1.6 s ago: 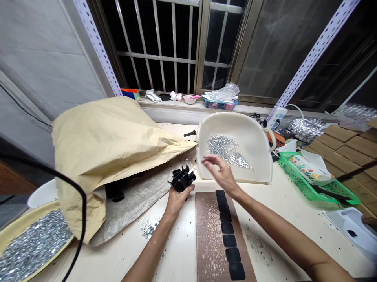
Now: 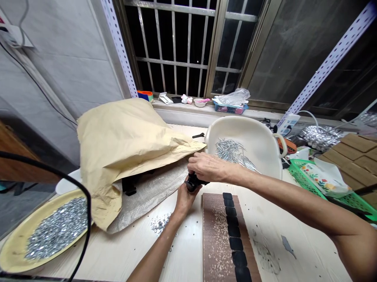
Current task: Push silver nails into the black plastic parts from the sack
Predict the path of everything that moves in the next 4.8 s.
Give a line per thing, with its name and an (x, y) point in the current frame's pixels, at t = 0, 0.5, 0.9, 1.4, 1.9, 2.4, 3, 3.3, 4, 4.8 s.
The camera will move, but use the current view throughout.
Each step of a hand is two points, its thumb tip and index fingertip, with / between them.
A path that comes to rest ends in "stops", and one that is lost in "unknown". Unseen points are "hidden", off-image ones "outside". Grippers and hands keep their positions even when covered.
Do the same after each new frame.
bunch of black plastic parts: (194, 182) (194, 179) (187, 176) (186, 177) (190, 178) (191, 178) (196, 183) (190, 175) (196, 174) (173, 169)
left hand: (201, 186)/(197, 179) (199, 185)/(196, 178) (198, 181)/(195, 180) (197, 182)/(195, 182) (201, 184)/(198, 183) (200, 182)/(195, 177) (202, 187)/(198, 180) (201, 181)/(196, 183) (205, 181)/(199, 170) (187, 172)/(184, 175)
right hand: (196, 172)/(191, 174) (224, 160)/(223, 164) (222, 164)/(221, 167) (222, 149)/(221, 145) (199, 157)/(198, 154) (197, 169)/(192, 165) (218, 165)/(216, 168) (220, 155)/(218, 155) (209, 168)/(207, 164) (228, 187)/(228, 187)

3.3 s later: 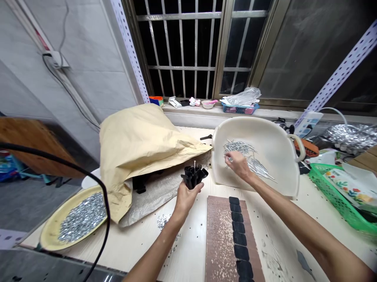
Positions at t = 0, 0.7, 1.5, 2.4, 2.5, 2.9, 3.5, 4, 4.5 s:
bunch of black plastic parts: (194, 176) (199, 175) (178, 170) (205, 181) stops
black plastic part with nail: hidden hidden hidden hidden (219, 206) (225, 214) (237, 227) (235, 234) (238, 237)
left hand: (204, 183)/(200, 185) (208, 183)/(202, 172) (190, 174)/(187, 177) (206, 190)/(208, 172) (216, 202)/(224, 186) (233, 277)/(259, 269) (185, 228)/(182, 231) (190, 220)/(190, 222) (204, 223)/(204, 222)
right hand: (226, 157)/(224, 157) (209, 171)/(208, 167) (231, 191)/(231, 191) (247, 199)/(244, 198) (239, 201)/(234, 206) (220, 236)/(212, 225) (229, 229)/(226, 222) (222, 233)/(214, 224) (221, 235)/(212, 224)

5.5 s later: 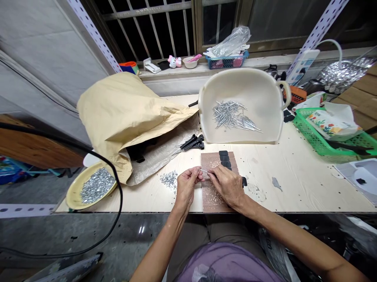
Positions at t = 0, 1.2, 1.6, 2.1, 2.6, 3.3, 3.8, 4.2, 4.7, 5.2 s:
left hand: (201, 169)/(201, 168) (203, 170)/(204, 171) (204, 170)/(203, 174) (204, 170)/(202, 174) (204, 170)/(203, 174) (205, 170)/(203, 175) (206, 171)/(204, 177) (204, 170)/(202, 177) (205, 171)/(203, 177) (205, 171)/(203, 180)

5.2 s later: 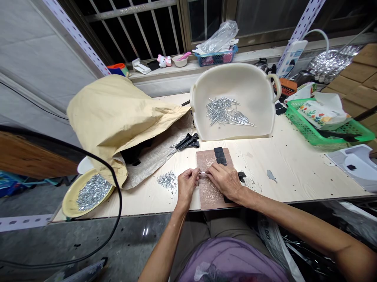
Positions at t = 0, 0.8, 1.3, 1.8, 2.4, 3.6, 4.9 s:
black plastic part with nail: (223, 174) (222, 176) (222, 172) (243, 156) (242, 149) (238, 155) (240, 160)
left hand: (199, 169)/(199, 178) (200, 169)/(199, 178) (198, 164)/(198, 172) (207, 158)/(209, 158) (212, 161)/(213, 157) stops
right hand: (208, 174)/(211, 174) (208, 173)/(210, 175) (213, 170)/(211, 168) (238, 156)/(234, 156) (238, 149)/(235, 151) (233, 153)/(229, 154) (235, 162)/(233, 163)

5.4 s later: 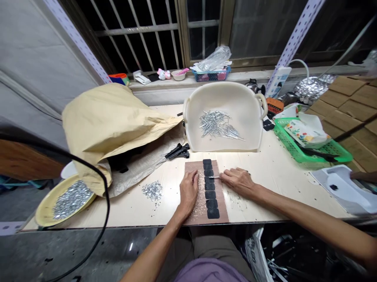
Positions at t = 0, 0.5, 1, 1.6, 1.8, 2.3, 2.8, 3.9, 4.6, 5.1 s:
black plastic part with nail: hidden hidden hidden (177, 156) (192, 168) (194, 183) (200, 181) (212, 183) stops
left hand: (198, 175)/(200, 171) (197, 177)/(201, 173) (150, 188)/(153, 183) (160, 187)/(165, 185) (164, 196)/(164, 198) (168, 184)/(170, 184) (176, 179)/(179, 178) (187, 181)/(189, 181) (190, 181)/(191, 186) (192, 179)/(193, 184)

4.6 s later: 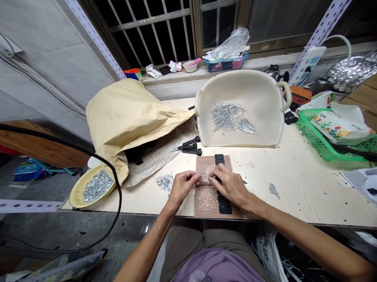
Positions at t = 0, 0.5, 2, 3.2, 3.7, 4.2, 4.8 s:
black plastic part with nail: (224, 179) (226, 178) (243, 156) (243, 170) (243, 181) (244, 170) hidden
left hand: (201, 175)/(202, 180) (203, 174)/(204, 178) (215, 170)/(209, 159) (211, 170)/(207, 158) (210, 170)/(207, 158) (210, 170)/(207, 158) (205, 175)/(206, 165)
right hand: (211, 178)/(211, 177) (215, 178)/(213, 176) (236, 156)/(239, 158) (235, 176)/(239, 175) (235, 181)/(240, 181) (237, 171)/(242, 174) (224, 167)/(225, 170)

